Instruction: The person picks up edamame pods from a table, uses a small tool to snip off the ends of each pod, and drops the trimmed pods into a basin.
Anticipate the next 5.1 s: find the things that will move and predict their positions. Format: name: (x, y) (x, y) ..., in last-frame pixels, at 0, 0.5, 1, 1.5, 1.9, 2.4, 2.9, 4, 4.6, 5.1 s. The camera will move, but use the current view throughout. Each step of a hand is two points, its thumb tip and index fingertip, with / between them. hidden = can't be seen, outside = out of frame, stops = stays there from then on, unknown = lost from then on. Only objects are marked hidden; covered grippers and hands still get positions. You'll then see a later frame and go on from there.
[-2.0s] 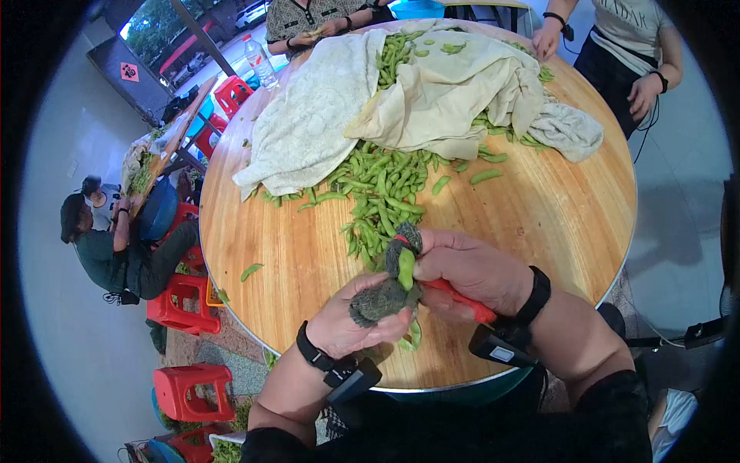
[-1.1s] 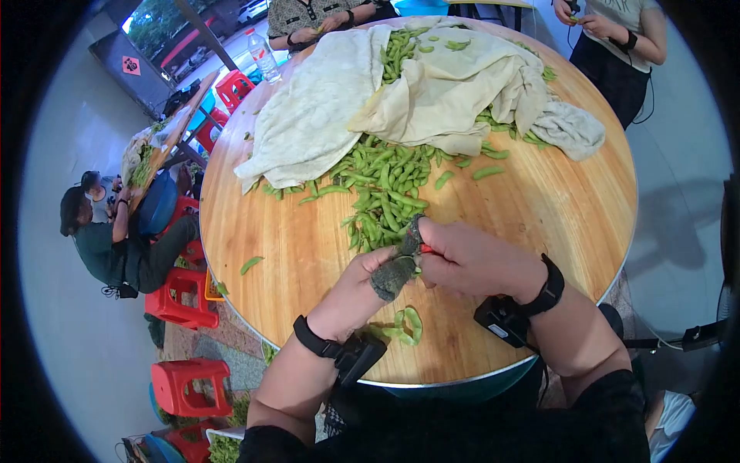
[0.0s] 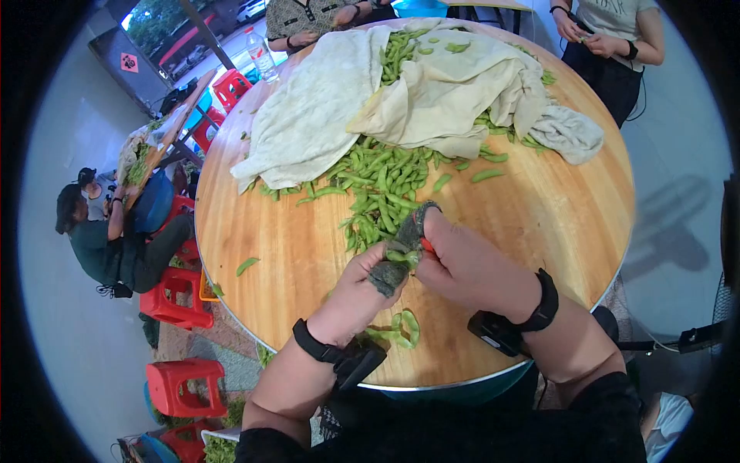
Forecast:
small red-handled cutting tool: (427, 245) (443, 255) (459, 264) (465, 273) (490, 295) (461, 266) hidden (482, 295) (469, 281) hidden
green edamame pod: hidden hidden (419, 240) (408, 241) (413, 245) (412, 232) (410, 275) (414, 276) (406, 240) (409, 235)
left hand: (403, 262)/(414, 259) (358, 230)/(371, 231) (418, 263)/(427, 262) (414, 263)/(421, 264) (411, 274)/(415, 272) (407, 266)/(406, 272) (405, 273)/(409, 269) (413, 267)/(420, 270) (401, 260)/(417, 255) (398, 264)/(409, 248)
right hand: (419, 264)/(430, 242) (439, 256)/(445, 238) (419, 226)/(421, 221) (431, 247)/(430, 250) (431, 249)/(430, 245) (434, 232)/(429, 239) (421, 271)/(425, 254) (424, 262)/(435, 264) (427, 243)/(431, 235) (404, 287)/(412, 259)

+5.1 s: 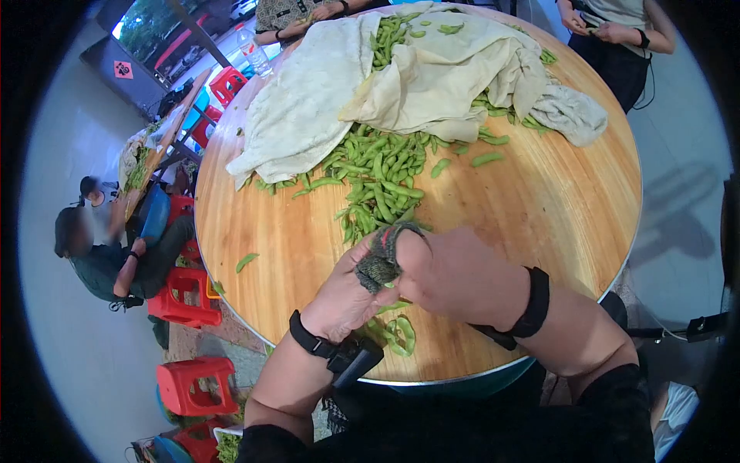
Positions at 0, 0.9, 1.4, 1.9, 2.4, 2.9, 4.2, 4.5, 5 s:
small red-handled cutting tool: hidden hidden hidden (421, 246) (456, 254) (487, 260) (406, 222) (492, 235) (466, 208)
green edamame pod: (407, 223) (366, 284) (366, 284) (366, 284) (365, 276) (285, 267) stops
bunch of empty edamame husks: (393, 333) (393, 333) (393, 333) (393, 333) (385, 340) (277, 418) hidden hidden hidden
green edamame pod: hidden hidden hidden hidden hidden hidden hidden (444, 198) (426, 215)
left hand: (394, 255)/(406, 237) (431, 385)/(441, 366) (431, 396)/(454, 375) (389, 388)/(391, 377) (401, 348)/(427, 313) (291, 411)/(284, 399) (416, 387)/(417, 364) (403, 232)/(409, 209) (432, 241)/(444, 239)
right hand: (401, 279)/(407, 250) (407, 328)/(412, 301) (411, 281)/(418, 268) (419, 255)/(425, 243) (431, 234)/(439, 223) (421, 227)/(428, 221) (408, 225)/(410, 210) (450, 183)/(448, 191) (432, 213)/(430, 198)

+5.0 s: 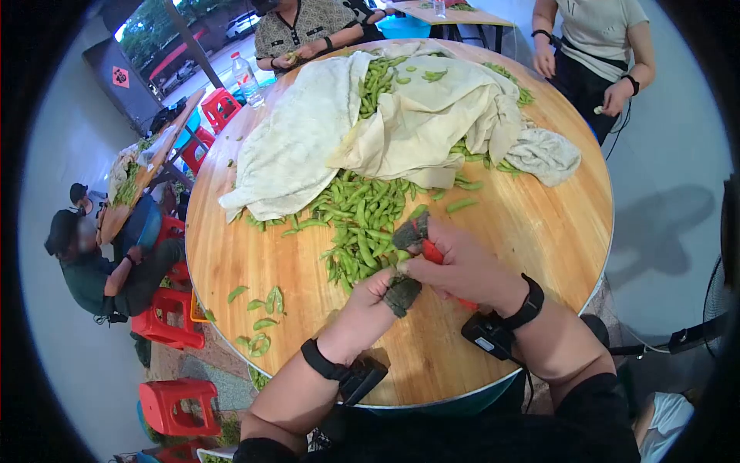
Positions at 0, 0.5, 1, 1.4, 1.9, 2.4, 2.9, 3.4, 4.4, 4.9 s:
small red-handled cutting tool: (437, 257) (457, 296) (454, 300) (420, 267) (452, 307) (437, 294) (425, 283) (431, 274) (437, 271) (443, 265)
green edamame pod: (402, 262) (395, 266) (395, 265) (399, 270) (403, 277) (401, 283) (399, 288) (401, 291) (403, 289) (407, 273)
left hand: (408, 283)/(419, 280) (400, 286)/(411, 285) (398, 296)/(405, 294) (397, 297)/(400, 299) (400, 313)/(412, 305) (407, 307)/(405, 301) (395, 286)/(403, 312) (407, 305)/(419, 297) (408, 319)/(420, 301) (379, 284)/(384, 278)
right hand: (407, 261)/(406, 248) (419, 251)/(415, 253) (417, 269)/(419, 273) (417, 273)/(411, 270) (419, 278)/(406, 287) (412, 302)/(418, 286) (418, 286)/(425, 276) (417, 281)/(401, 266) (426, 291)/(408, 273) (425, 271)/(432, 255)

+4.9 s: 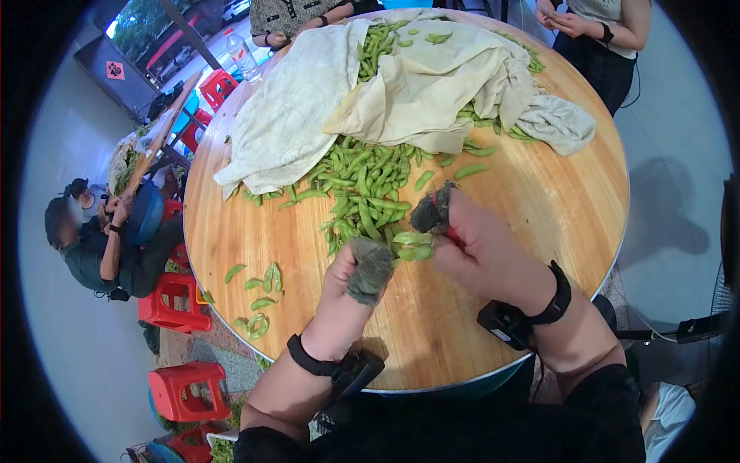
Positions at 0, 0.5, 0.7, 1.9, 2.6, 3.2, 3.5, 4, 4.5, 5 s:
small red-handled cutting tool: (453, 236) (444, 245) (434, 275) (467, 283) (429, 251) (466, 301) stops
green edamame pod: (413, 245) (401, 264) (403, 290) (401, 316) stops
green edamame pod: hidden hidden hidden (398, 238) (408, 259) (410, 285) (404, 249) (406, 268) (424, 233) (414, 253)
left hand: (381, 257)/(387, 251) (397, 309)/(408, 286) (321, 244)/(348, 237) (407, 263)/(413, 255) (406, 285)/(406, 281) (408, 307)/(411, 286) (407, 285)/(407, 274) (389, 282)/(394, 275) (385, 262)/(386, 256) (404, 287)/(413, 285)
right hand: (433, 243)/(440, 224) (427, 262)/(407, 252) (421, 280)/(416, 266) (425, 225)/(424, 227) (425, 264)/(434, 251) (431, 283)/(433, 292) (418, 257)/(417, 258) (425, 271)/(420, 278) (435, 235)/(438, 231) (411, 272)/(422, 260)

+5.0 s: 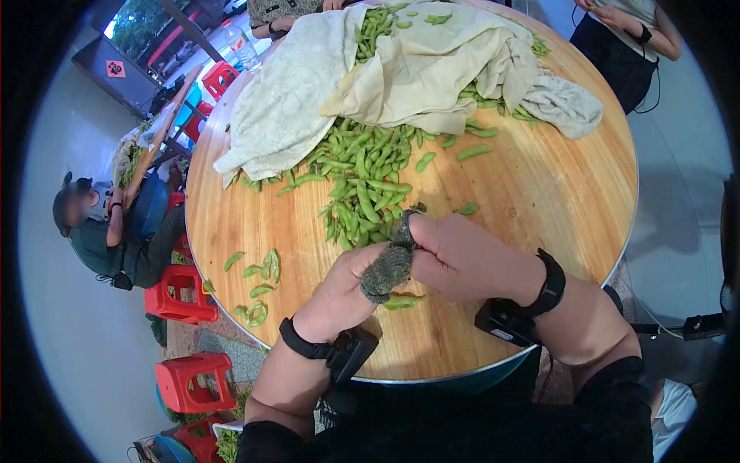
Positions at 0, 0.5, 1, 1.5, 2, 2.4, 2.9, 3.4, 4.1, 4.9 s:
small red-handled cutting tool: (465, 286) (466, 288) (472, 297) (466, 294) (451, 284) (480, 262) (462, 256) (446, 252) (426, 230) (483, 296)
green edamame pod: (411, 235) (403, 254) (396, 245) (395, 237) (394, 242) (426, 208) (378, 328) stops
green edamame pod: hidden hidden hidden hidden hidden hidden (375, 251) (392, 208) (402, 240) (403, 260)
left hand: (402, 272)/(411, 270) (398, 264)/(407, 254) (399, 251)/(411, 242) (397, 253)/(404, 249) (396, 250)/(408, 247) (356, 228)/(375, 231) (302, 203)/(314, 199) (388, 236)/(399, 239) (407, 267)/(409, 269) (395, 285)/(407, 271)
right hand: (409, 256)/(422, 243) (417, 245)/(427, 259) (410, 255)/(425, 260) (410, 240)/(419, 251) (409, 240)/(414, 257) (440, 203)/(441, 213) (395, 267)/(399, 252) (408, 207)/(405, 194) (421, 238)/(426, 231) (419, 261)/(419, 265)

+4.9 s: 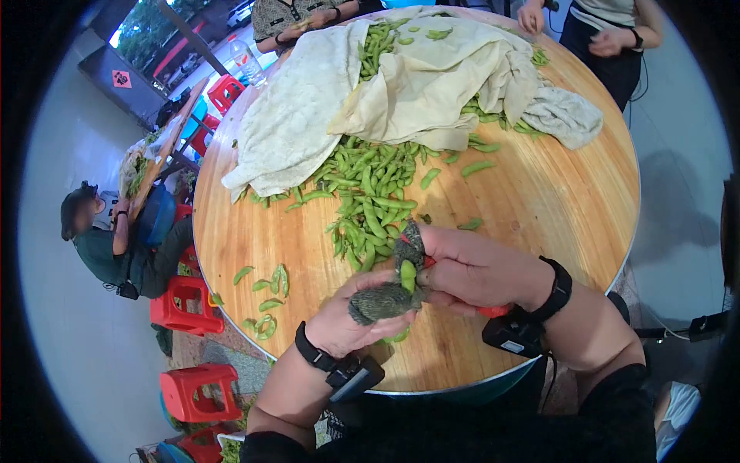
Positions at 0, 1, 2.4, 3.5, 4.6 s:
small red-handled cutting tool: (486, 309) (473, 301) hidden (431, 252) hidden
green edamame pod: (408, 275) (416, 281) hidden (373, 330) (373, 330)
green edamame pod: hidden hidden hidden (408, 254) (379, 280)
left hand: (401, 300)/(412, 286) (409, 287)/(419, 273) (335, 234)/(351, 241) (402, 271)/(407, 266) (410, 279)/(408, 274)
right hand: (424, 276)/(424, 280) (418, 267)/(434, 278) (465, 233)/(467, 221) (428, 262)/(436, 246) (427, 265)/(436, 246)

